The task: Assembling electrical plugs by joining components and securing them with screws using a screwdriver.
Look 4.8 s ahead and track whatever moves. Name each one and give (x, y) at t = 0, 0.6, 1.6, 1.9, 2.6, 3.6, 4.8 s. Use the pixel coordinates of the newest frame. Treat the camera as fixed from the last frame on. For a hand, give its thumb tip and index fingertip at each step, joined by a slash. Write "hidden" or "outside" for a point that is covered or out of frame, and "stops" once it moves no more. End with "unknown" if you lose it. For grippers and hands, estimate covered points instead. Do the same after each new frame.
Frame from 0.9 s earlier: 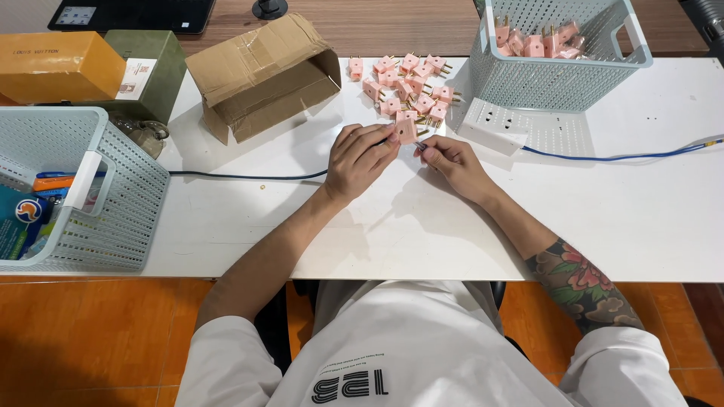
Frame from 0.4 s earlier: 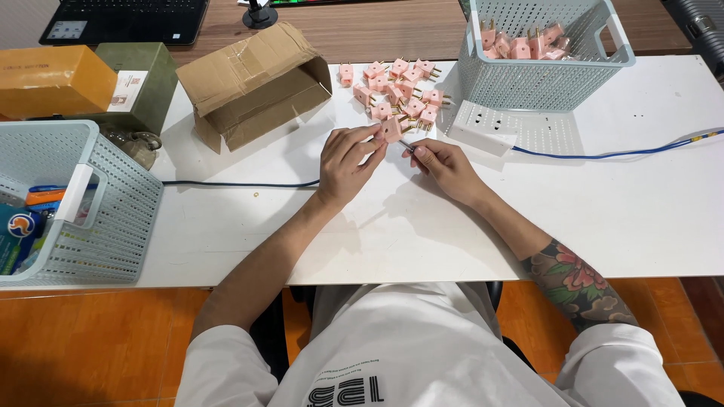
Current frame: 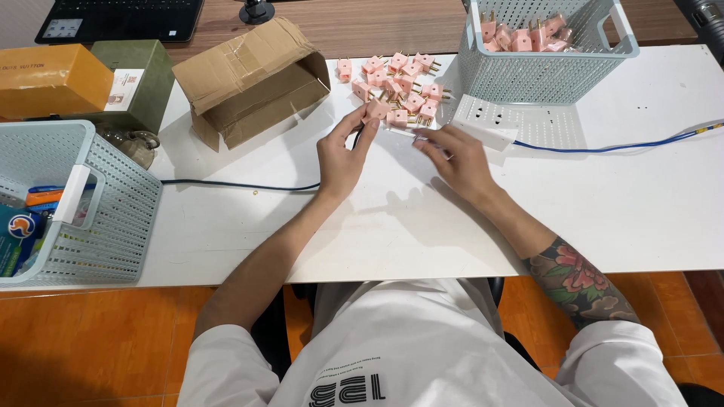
pink plug on a dark cable: (377, 110) (386, 116) (381, 115) (374, 108) (399, 129) (413, 144) (413, 147)
small screwdriver: (414, 136) (413, 140) (407, 136) (411, 133) (413, 146) (428, 149) (428, 149)
left hand: (375, 124)/(368, 108) (385, 129)/(381, 119) (381, 129)/(375, 115) (367, 117)/(363, 101) (391, 141)/(386, 119) (402, 156)/(403, 137) (402, 154)/(402, 136)
right hand: (417, 143)/(418, 131) (420, 146)/(418, 137) (416, 143)/(406, 146) (417, 134)/(406, 144) (419, 153)/(415, 141) (413, 155)/(414, 131) (412, 158)/(413, 132)

